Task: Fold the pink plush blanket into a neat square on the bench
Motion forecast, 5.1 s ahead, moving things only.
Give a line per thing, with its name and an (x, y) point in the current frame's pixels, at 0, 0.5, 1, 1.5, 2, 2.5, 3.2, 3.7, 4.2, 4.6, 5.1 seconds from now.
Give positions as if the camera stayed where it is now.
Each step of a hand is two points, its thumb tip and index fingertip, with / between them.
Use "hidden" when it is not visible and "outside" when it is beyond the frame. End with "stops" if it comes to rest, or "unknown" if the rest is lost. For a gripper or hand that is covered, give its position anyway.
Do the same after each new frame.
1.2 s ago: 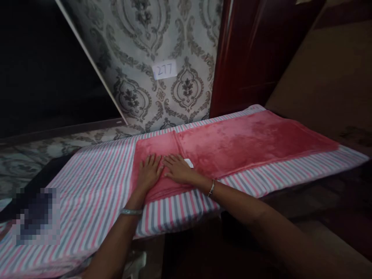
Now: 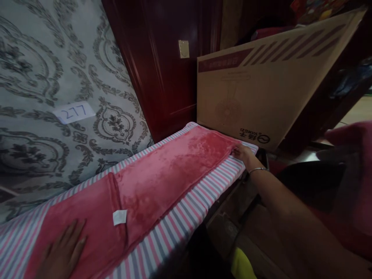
pink plush blanket: (148, 190) (144, 193) (139, 199) (140, 202) (136, 204) (136, 208) (136, 202) (134, 201) (133, 198) stops

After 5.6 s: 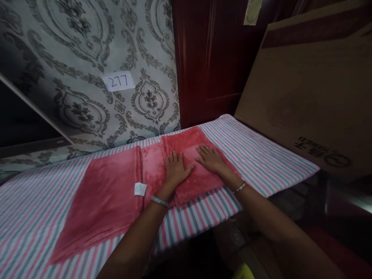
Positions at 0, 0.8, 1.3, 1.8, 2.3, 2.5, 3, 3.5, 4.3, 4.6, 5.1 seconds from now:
left hand: (192, 165)/(180, 153) (192, 165)/(180, 153) (176, 145)/(173, 138) (177, 147)/(171, 141) (176, 146)/(171, 141) (177, 146)/(174, 142) (194, 176)/(187, 162) (194, 174)/(186, 161) (199, 190)/(192, 172) (183, 165)/(181, 156) (175, 153)/(175, 151)
right hand: (195, 158)/(195, 149) (200, 157)/(199, 148) (177, 144)/(174, 138) (195, 137)/(195, 132) (195, 136)/(196, 132) (194, 147)/(193, 141) (203, 163)/(202, 152) (215, 157)/(216, 147) (220, 169)/(218, 160) (195, 156)/(191, 151) (183, 148)/(180, 145)

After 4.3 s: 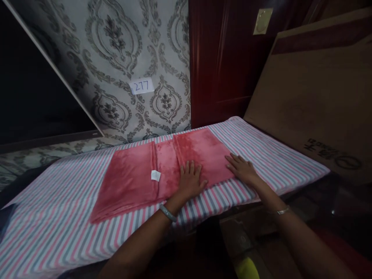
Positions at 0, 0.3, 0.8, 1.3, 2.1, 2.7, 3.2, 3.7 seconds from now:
left hand: (206, 181)/(200, 165) (193, 158)/(191, 150) (186, 148)/(186, 146) (184, 145)/(181, 139) (185, 144)/(181, 138) (161, 166)/(156, 158) stops
right hand: (227, 164)/(225, 157) (204, 152)/(201, 147) (193, 144)/(190, 142) (185, 141)/(184, 137) (196, 143)/(197, 136) (186, 163)/(185, 155) (186, 162)/(185, 153) (186, 174)/(183, 163)

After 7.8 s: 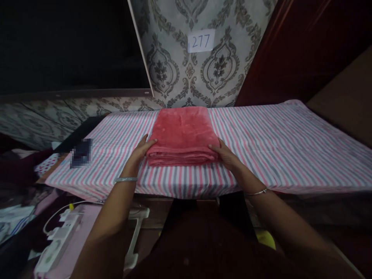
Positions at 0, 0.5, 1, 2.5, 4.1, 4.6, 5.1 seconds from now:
pink plush blanket: (183, 136) (208, 140) (210, 144) (221, 144) (189, 131) stops
left hand: (157, 139)/(149, 134) (194, 150)/(178, 137) (215, 160)/(195, 142) (181, 133)/(179, 134) unknown
right hand: (207, 145)/(207, 137) (257, 123)/(256, 129) (249, 163)/(230, 166) (258, 148)/(256, 137) (298, 135)/(302, 130) (321, 139)/(323, 136) (280, 140)/(276, 139)

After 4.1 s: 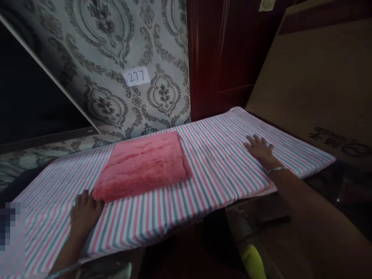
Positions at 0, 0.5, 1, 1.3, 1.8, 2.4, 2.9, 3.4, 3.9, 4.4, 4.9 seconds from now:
pink plush blanket: (145, 164) (145, 164) (145, 164) (147, 164) (149, 164) (153, 162) (152, 163) (155, 165) (159, 164) (152, 163) (151, 164)
right hand: (245, 141)/(247, 136) (262, 141)/(263, 138) (229, 153)/(227, 152) (185, 168)/(186, 161) (177, 159)/(179, 155) (183, 160)/(187, 149) (179, 147)/(182, 142) (171, 137)/(173, 136) (175, 138)/(179, 132) (182, 153)/(185, 145) (185, 159)/(188, 154)

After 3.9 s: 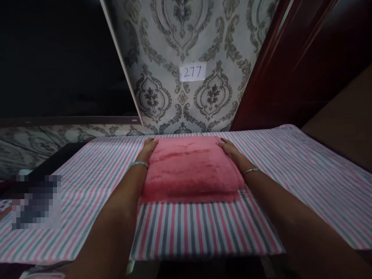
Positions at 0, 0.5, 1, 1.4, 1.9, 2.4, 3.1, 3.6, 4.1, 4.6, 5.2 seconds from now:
pink plush blanket: (191, 167) (189, 166) (190, 167) (191, 168) (193, 168) (193, 178) (191, 177) (190, 174) (191, 178) stops
left hand: (159, 142)/(157, 139) (149, 165)/(147, 159) (149, 180)/(147, 178) (152, 178)/(147, 184) (153, 176)/(148, 172) (150, 196)/(145, 190) (152, 162)/(153, 165) (152, 164)/(147, 159) (176, 146)/(174, 143) (173, 149)/(171, 145) (171, 149)/(169, 146)
right hand: (216, 144)/(219, 138) (231, 165)/(232, 155) (234, 173)/(235, 167) (234, 177)/(233, 182) (233, 176)/(240, 180) (241, 197)/(244, 195) unknown

